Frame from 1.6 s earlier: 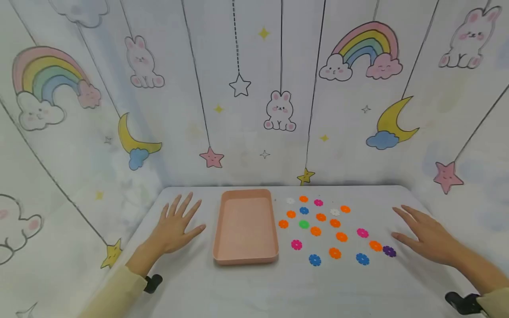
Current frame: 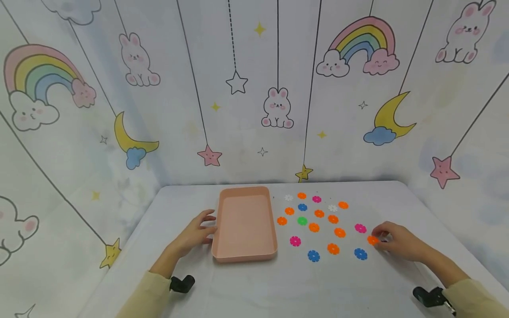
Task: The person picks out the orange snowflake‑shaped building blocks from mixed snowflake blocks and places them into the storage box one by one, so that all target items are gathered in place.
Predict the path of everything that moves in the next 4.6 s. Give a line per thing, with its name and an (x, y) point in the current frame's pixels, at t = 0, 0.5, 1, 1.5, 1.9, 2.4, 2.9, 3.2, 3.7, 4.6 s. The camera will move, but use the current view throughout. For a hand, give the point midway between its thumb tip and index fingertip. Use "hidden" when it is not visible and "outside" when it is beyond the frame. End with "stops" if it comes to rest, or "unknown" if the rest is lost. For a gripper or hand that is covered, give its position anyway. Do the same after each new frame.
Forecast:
orange snowflake block: (373, 240) (372, 240) (346, 230) (321, 223) (296, 225) (273, 228) (251, 232) (239, 234) (229, 241) (230, 243)
right hand: (376, 243) (375, 239) (349, 229) (325, 223) (300, 224) (276, 227) (255, 230) (242, 233) (234, 240) (254, 236)

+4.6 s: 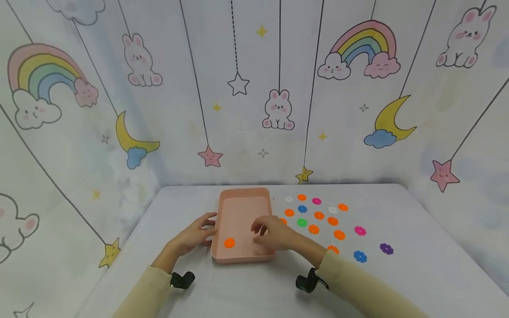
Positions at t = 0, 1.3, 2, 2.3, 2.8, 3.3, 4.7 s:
orange snowflake block: (343, 208) (343, 208) (343, 208) (343, 208) (345, 209) (338, 207) (278, 220)
right hand: (254, 237) (343, 202) (349, 209) (349, 209) (349, 208) (343, 207) (282, 219)

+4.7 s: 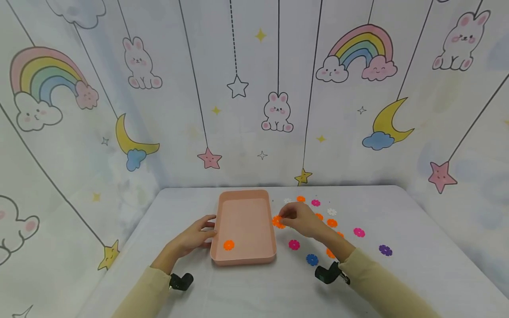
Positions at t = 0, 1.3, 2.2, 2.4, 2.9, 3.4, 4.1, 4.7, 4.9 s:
orange snowflake block: (278, 221) (243, 238) stops
orange snowflake block: (340, 234) (340, 234) (340, 234) (340, 234) (340, 234) (338, 236) (338, 235) (327, 227) (313, 223)
right hand: (281, 221) (246, 236) (276, 225) (293, 223) (333, 225) (343, 237) (342, 237) (331, 227) (317, 223)

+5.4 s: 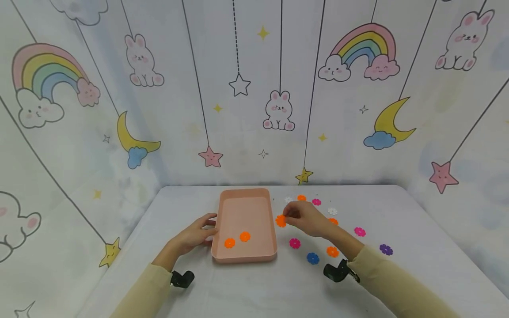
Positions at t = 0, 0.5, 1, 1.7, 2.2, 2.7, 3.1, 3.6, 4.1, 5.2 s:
orange snowflake block: (281, 220) (252, 224) (235, 227) stops
orange snowflake block: (333, 222) (333, 222) (333, 222) (333, 222) (333, 222) (333, 222) (333, 222) (333, 222) (333, 221) (303, 214)
right hand: (286, 220) (257, 224) (240, 226) (241, 227) (264, 222) (303, 214) (328, 212) (337, 223) (337, 223) (308, 213)

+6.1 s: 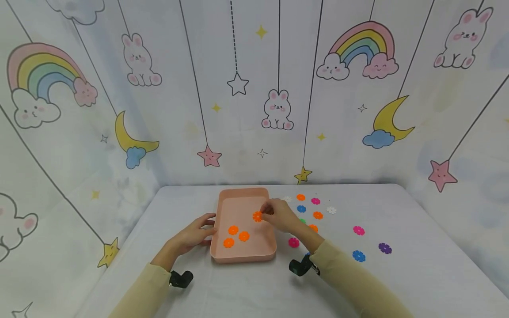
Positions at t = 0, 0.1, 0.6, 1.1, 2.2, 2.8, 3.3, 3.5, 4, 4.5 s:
orange snowflake block: (258, 216) (254, 216) (245, 221) stops
orange snowflake block: (317, 216) (317, 216) (317, 216) (317, 216) hidden (317, 215) (317, 214) (317, 214) (318, 215) (309, 209)
right hand: (262, 216) (258, 217) (250, 221) (251, 223) (300, 213) (322, 212) (322, 216) (322, 216) (325, 215) (313, 209)

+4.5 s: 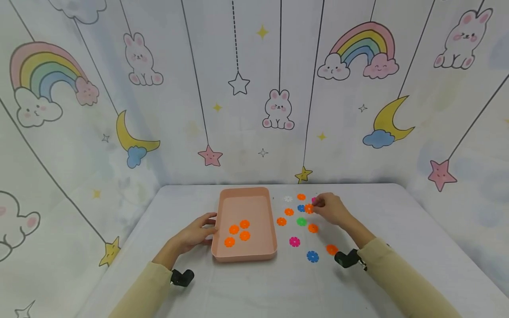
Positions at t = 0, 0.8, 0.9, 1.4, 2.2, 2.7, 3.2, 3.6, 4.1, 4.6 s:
orange snowflake block: (309, 208) (263, 217) (259, 218) (256, 227) stops
orange snowflake block: (313, 228) (313, 228) (313, 228) (313, 228) (313, 228) (313, 228) (313, 228) (313, 228) (316, 228) (306, 220)
right hand: (314, 208) (268, 217) (264, 218) (259, 224) (265, 222) (297, 221) (314, 227) (316, 231) (320, 228) (310, 219)

